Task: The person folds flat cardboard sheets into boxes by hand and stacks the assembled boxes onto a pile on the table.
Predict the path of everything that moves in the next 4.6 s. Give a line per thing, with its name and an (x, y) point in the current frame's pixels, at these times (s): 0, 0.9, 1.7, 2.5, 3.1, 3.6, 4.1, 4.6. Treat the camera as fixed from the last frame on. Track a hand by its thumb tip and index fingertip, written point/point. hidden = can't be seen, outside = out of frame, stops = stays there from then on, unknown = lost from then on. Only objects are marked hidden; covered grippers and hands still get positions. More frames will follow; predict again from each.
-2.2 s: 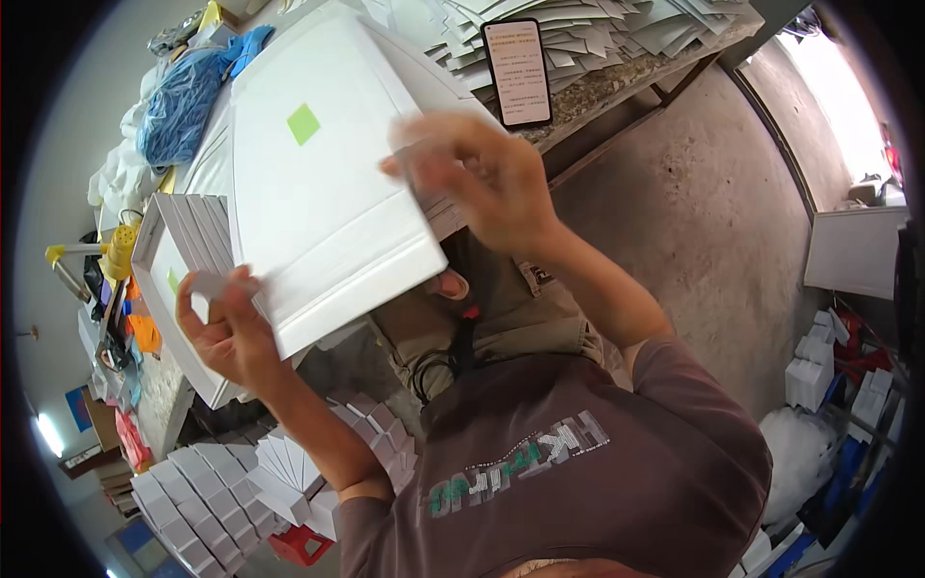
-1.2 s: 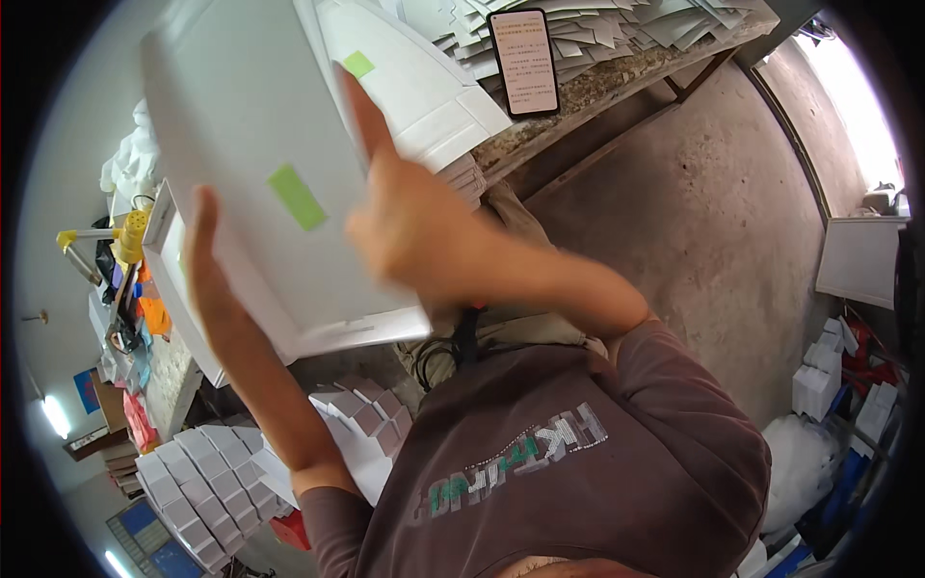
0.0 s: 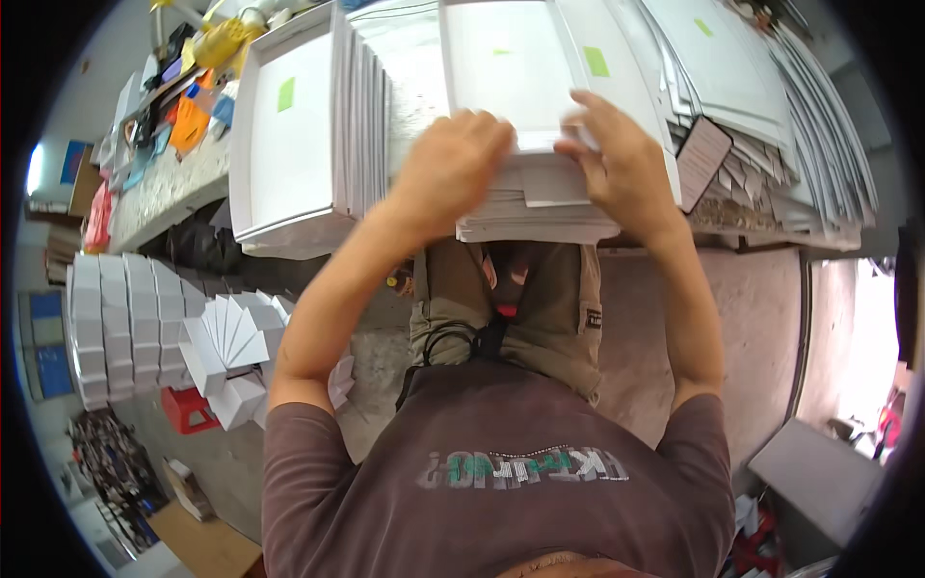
white cardboard box with green sticker: (503, 72) (283, 130) (278, 131) (278, 131) (278, 131) (278, 131) (278, 131) hidden
white cardboard box with green sticker: (607, 72) (607, 72) (536, 104) (549, 77) (636, 153) (538, 113) (526, 76) (267, 109)
left hand: (523, 161)/(498, 146) (334, 35)/(331, 3) (444, 132)/(450, 109) (539, 177)/(527, 171) (689, 182)/(636, 94) (495, 182)/(499, 150) (545, 168)/(521, 157) (226, 219)/(231, 215)
right hand: (546, 158)/(581, 150) (359, 259)/(354, 176) (577, 187)/(565, 146) (579, 173)/(601, 158) (810, 195)/(822, 185) (609, 233)/(618, 223) (586, 163)/(605, 159) (281, 194)/(317, 180)

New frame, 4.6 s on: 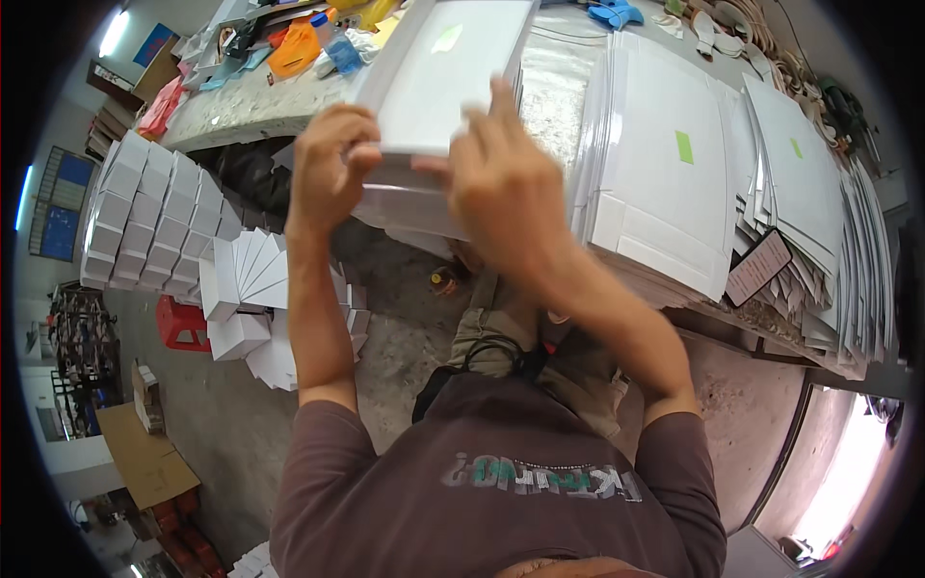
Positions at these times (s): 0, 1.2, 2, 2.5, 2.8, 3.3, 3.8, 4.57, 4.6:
white cardboard box with green sticker: (445, 69) (469, 78) (469, 78) (469, 78) (469, 78) (469, 78) (469, 78) hidden hidden
white cardboard box with green sticker: (668, 162) (667, 168) (686, 156) (729, 255) (720, 235) (681, 181) (681, 149) (432, 62) (421, 64)
left hand: (378, 154)/(358, 151) (595, 154)/(589, 147) (614, 247)/(626, 240) (685, 231)/(660, 184) (739, 222)/(721, 150) (596, 217)/(618, 186) (645, 212)/(625, 192) outside outside
right hand: (426, 156)/(468, 159) (543, 305)/(553, 277) (652, 265)/(677, 263) (756, 300)/(795, 268) (797, 306)/(826, 318) (670, 288)/(681, 263) (673, 232)/(695, 216) (380, 192)/(395, 161) (382, 176)/(397, 139)

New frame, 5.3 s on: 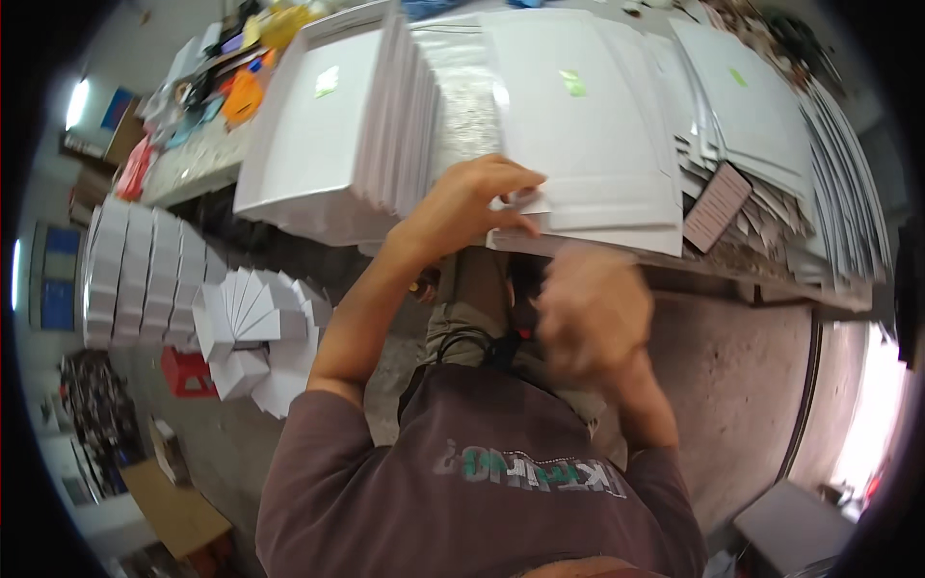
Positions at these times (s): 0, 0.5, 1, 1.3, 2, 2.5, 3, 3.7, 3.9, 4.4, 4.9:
white cardboard box with green sticker: (578, 123) (576, 136) (564, 123) (569, 107) (627, 152) (572, 139) (575, 119) (585, 114) (539, 94) (331, 83) (331, 83)
white cardboard box with green sticker: hidden hidden hidden hidden hidden hidden hidden hidden hidden (599, 120) (627, 138)
left hand: (521, 217)/(541, 187) (467, 143)/(468, 118) (516, 198)/(540, 183) (535, 200)/(531, 190) (640, 139)/(639, 57) (498, 193)/(502, 168) (538, 194)/(542, 170) (589, 185)/(554, 176) (549, 214)/(464, 189) (205, 179)/(227, 169) (539, 200)/(542, 176)
right hand: (547, 298)/(552, 298) (676, 230)/(672, 181) (582, 207)/(597, 196) (583, 183)/(612, 182) (747, 226)/(783, 225) (613, 249)/(612, 229) (599, 192)/(601, 158) (604, 203)/(624, 197) (565, 199)/(607, 196) (318, 232)/(330, 166) (524, 309)/(530, 312)

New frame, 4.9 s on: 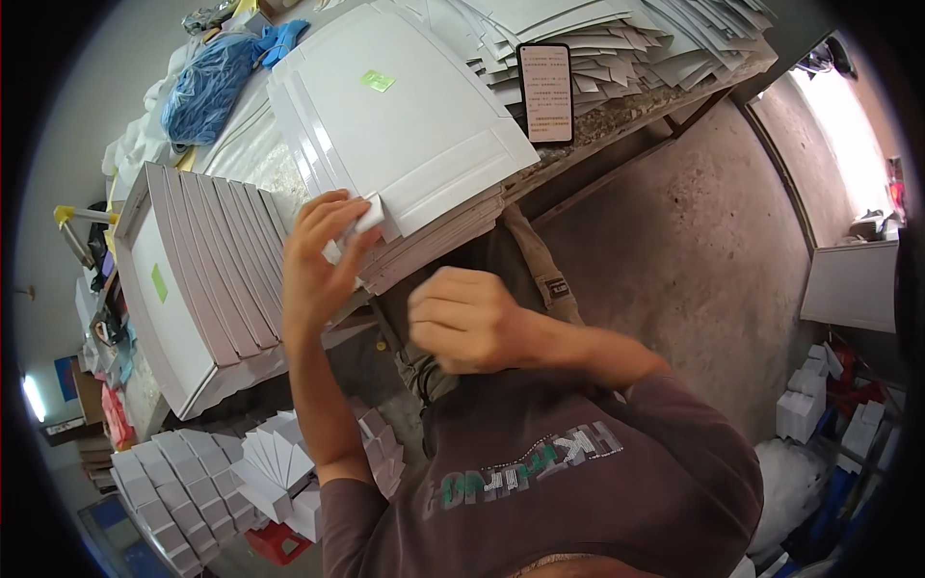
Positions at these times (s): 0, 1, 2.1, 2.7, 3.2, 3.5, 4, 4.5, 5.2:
white cardboard box with green sticker: (397, 118) (374, 143) (437, 157) (367, 152) (354, 117) (263, 136) (149, 333) (155, 296) (155, 296)
left hand: (373, 232)/(363, 209) (285, 229)/(262, 212) (411, 161)/(355, 116) (341, 240)/(328, 207) (385, 216)/(359, 211) (251, 299)/(199, 258) (126, 111)/(126, 83) (195, 132)/(180, 89) (332, 207)/(334, 187)
right hand: (423, 335)/(427, 334) (444, 190)/(414, 178) (499, 108)/(563, 37) (461, 193)/(469, 183) (414, 191)/(437, 175) (326, 240)/(366, 215) (232, 442)/(220, 414) (205, 403)/(168, 358) (390, 328)/(373, 325)

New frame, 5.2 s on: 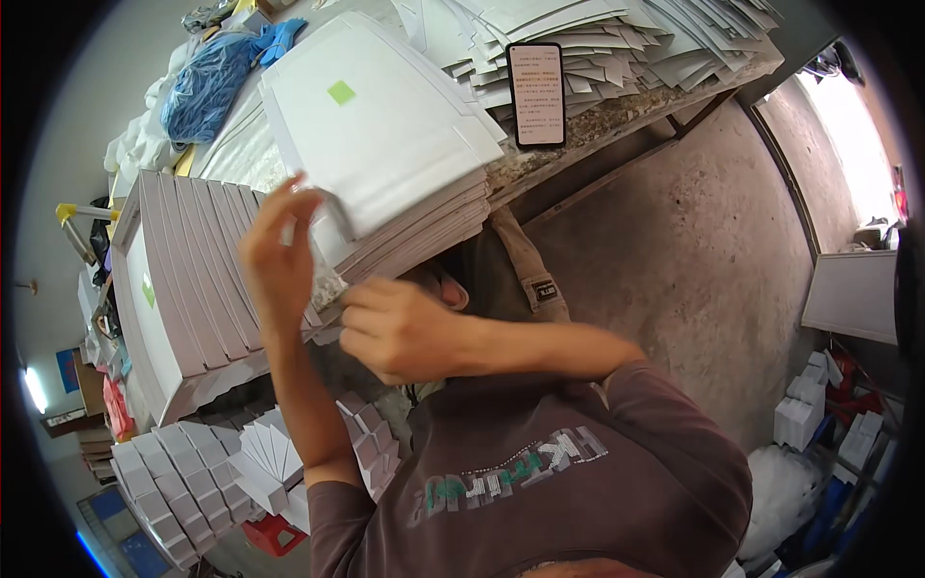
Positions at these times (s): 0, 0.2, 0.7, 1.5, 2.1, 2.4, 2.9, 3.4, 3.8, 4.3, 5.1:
white cardboard box with green sticker: (373, 127) (350, 149) (360, 171) (333, 132) (434, 149) (379, 158) (339, 116) (160, 235) (131, 299) (138, 297) (138, 303)
left hand: (313, 216)/(315, 197) (235, 261)/(239, 235) (296, 254)/(263, 228) (364, 230)/(343, 245) (391, 143)/(393, 53) (418, 247)/(416, 226) (355, 237)/(353, 214) (201, 347)/(184, 378) (126, 429)/(156, 406) (134, 414)/(155, 397) (388, 250)/(353, 214)
right hand: (370, 335)/(353, 332) (470, 168)/(472, 119) (459, 193)/(457, 143) (392, 217)/(410, 171) (506, 153)/(562, 99) (485, 179)/(477, 147) (399, 204)/(406, 186) (222, 343)/(250, 289) (170, 390)/(162, 359) (190, 399)/(182, 354) (570, 506)/(563, 500)

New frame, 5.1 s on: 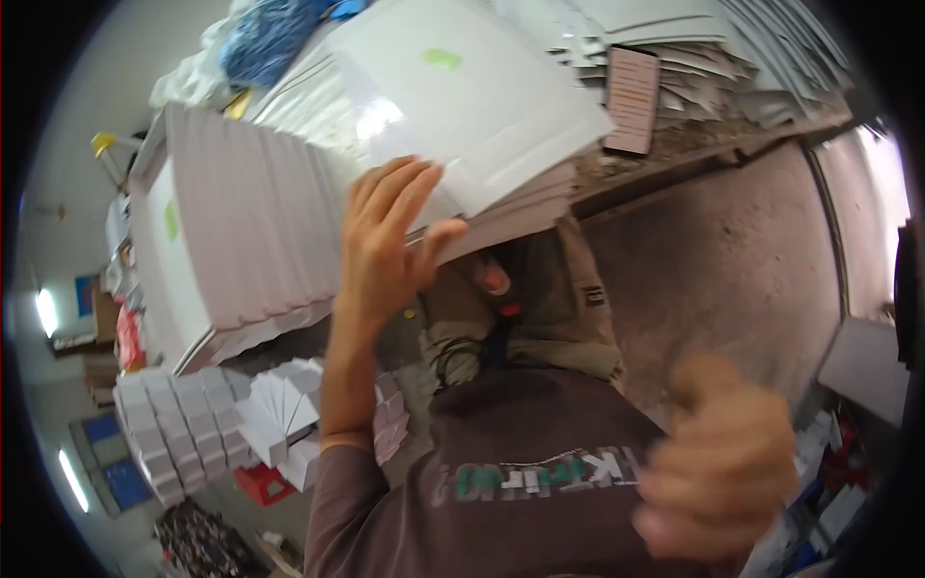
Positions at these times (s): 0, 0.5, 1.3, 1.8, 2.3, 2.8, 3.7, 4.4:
white cardboard box with green sticker: (462, 98) (462, 98) (462, 98) (468, 85) (438, 113) (421, 84) (464, 119) (412, 77)
left hand: (469, 222)/(441, 176) outside/(217, 569) (165, 568)/(117, 544) (452, 179)/(441, 157) (398, 206)/(385, 178) (453, 203)/(440, 195) (567, 243)/(588, 207) (430, 189)/(429, 163)
right hand: (640, 517)/(633, 511) outside/(581, 576) (451, 540)/(400, 521) (463, 370)/(419, 351) (529, 171)/(522, 128) (474, 172)/(492, 134) (594, 100)/(620, 55) (481, 157)/(475, 132)

